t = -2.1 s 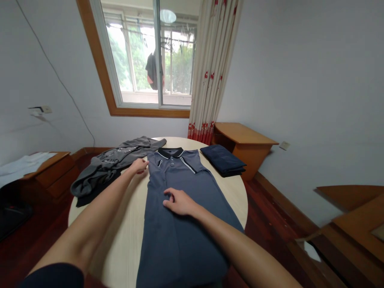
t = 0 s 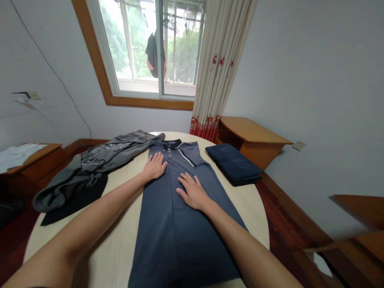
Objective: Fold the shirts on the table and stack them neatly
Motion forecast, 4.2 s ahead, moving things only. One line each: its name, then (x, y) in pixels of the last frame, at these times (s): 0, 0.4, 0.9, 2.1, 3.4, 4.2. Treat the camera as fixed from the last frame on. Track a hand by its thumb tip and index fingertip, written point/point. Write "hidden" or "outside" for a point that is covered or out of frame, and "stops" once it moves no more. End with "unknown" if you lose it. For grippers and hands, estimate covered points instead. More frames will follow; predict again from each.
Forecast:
blue-gray polo shirt: (179, 193) (179, 193) (184, 200) (176, 201) (173, 193) (169, 187)
left hand: (166, 163)/(163, 156) (181, 246)/(185, 216) (184, 286)/(178, 283) (191, 280)/(203, 265) (210, 271)/(210, 251) (197, 244)/(206, 234)
right hand: (177, 189)/(177, 179) (189, 184)/(189, 178) (219, 197)/(223, 187) (201, 167)/(198, 163) (177, 154)/(179, 148) (173, 150)/(181, 143)

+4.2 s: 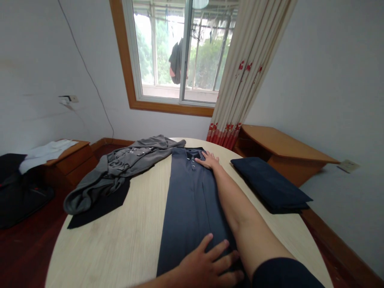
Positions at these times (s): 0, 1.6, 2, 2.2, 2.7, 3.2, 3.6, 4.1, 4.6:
blue-gray polo shirt: (192, 202) (195, 219) (198, 250) (196, 221) (193, 216) (191, 226) stops
left hand: outside/(240, 276) (164, 249)/(181, 235) (166, 281)/outside (173, 199)/(168, 204) (166, 248)/(161, 227) (189, 200)/(187, 186) (176, 189)/(174, 177) (187, 216)/(186, 198) (159, 248)/(172, 230)
right hand: (194, 158)/(202, 151) (234, 244)/(218, 228) (256, 282)/(248, 283) (229, 201)/(232, 212) (231, 236)/(226, 223) (191, 201)/(188, 186) (199, 186)/(201, 174) (203, 206)/(201, 189) (235, 237)/(221, 219)

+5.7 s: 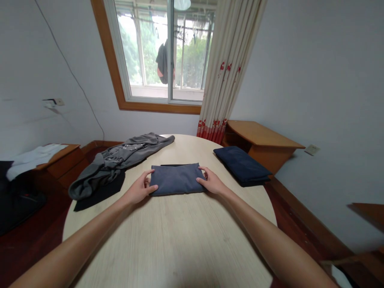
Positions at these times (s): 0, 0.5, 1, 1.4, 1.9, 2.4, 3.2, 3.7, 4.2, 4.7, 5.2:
blue-gray polo shirt: (176, 180) (176, 177) (177, 178) (177, 178) (178, 182) (173, 212) (179, 211) (241, 159) (241, 157) (243, 161) (243, 161)
left hand: (159, 184)/(155, 171) (161, 178)/(160, 172) (172, 188)/(170, 175) (172, 172)/(169, 165) (158, 176)/(152, 172) (154, 177)/(148, 183) (165, 175)/(164, 165) (238, 171)/(234, 170) (223, 179)/(219, 179) (141, 167)/(142, 164) (122, 169)/(119, 165)
right hand: (197, 178)/(198, 168) (194, 173)/(194, 165) (184, 183)/(189, 170) (179, 173)/(182, 165) (189, 177)/(197, 175) (181, 181)/(189, 187) (183, 182)/(180, 175) (234, 134)/(238, 130) (228, 158)/(233, 156) (186, 182)/(188, 177) (189, 185)/(189, 177)

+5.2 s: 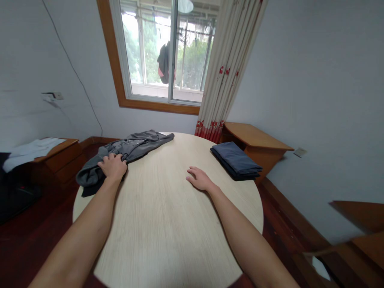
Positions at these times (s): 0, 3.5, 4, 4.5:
gray printed T-shirt: (122, 153) (181, 197) (183, 202) (175, 171)
left hand: (125, 161)/(122, 157) (161, 160)/(160, 165) (162, 195)/(164, 190) (139, 151)/(135, 145)
right hand: (187, 178)/(187, 171) (205, 159)/(207, 155) (196, 174)/(196, 172) (218, 157)/(219, 152)

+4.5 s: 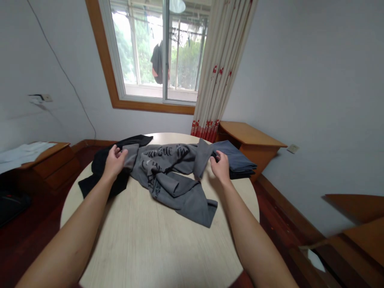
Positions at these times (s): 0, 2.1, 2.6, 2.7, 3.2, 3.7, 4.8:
gray printed T-shirt: (170, 172) (171, 162) (163, 167) (157, 165) (175, 200) (169, 208) (168, 206)
left hand: (132, 153)/(128, 147) (156, 161)/(154, 153) (148, 158)/(143, 158) (138, 153)/(135, 153) (79, 155)/(93, 164) (137, 166)/(132, 157) (154, 180)/(154, 168)
right hand: (213, 156)/(214, 151) (205, 152)/(202, 154) (176, 184)/(174, 185) (183, 174)/(178, 174) (246, 165)/(220, 163) (202, 171)/(202, 167) (192, 180)/(193, 169)

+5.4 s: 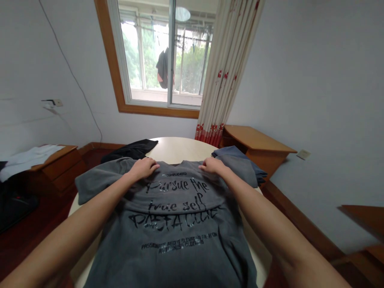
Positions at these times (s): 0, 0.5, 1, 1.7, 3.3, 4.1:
gray printed T-shirt: (175, 218) (174, 222) (175, 217) (179, 203) (186, 189) (184, 193)
left hand: (159, 167)/(156, 169) (154, 169)/(154, 170) (154, 165)/(152, 164) (155, 131)/(156, 129) (150, 199)/(146, 194) (114, 232)/(121, 210)
right hand: (199, 169)/(203, 171) (201, 168)/(200, 166) (215, 155)/(214, 156) (220, 141)/(220, 146) (238, 205)/(234, 197) (256, 219)/(250, 217)

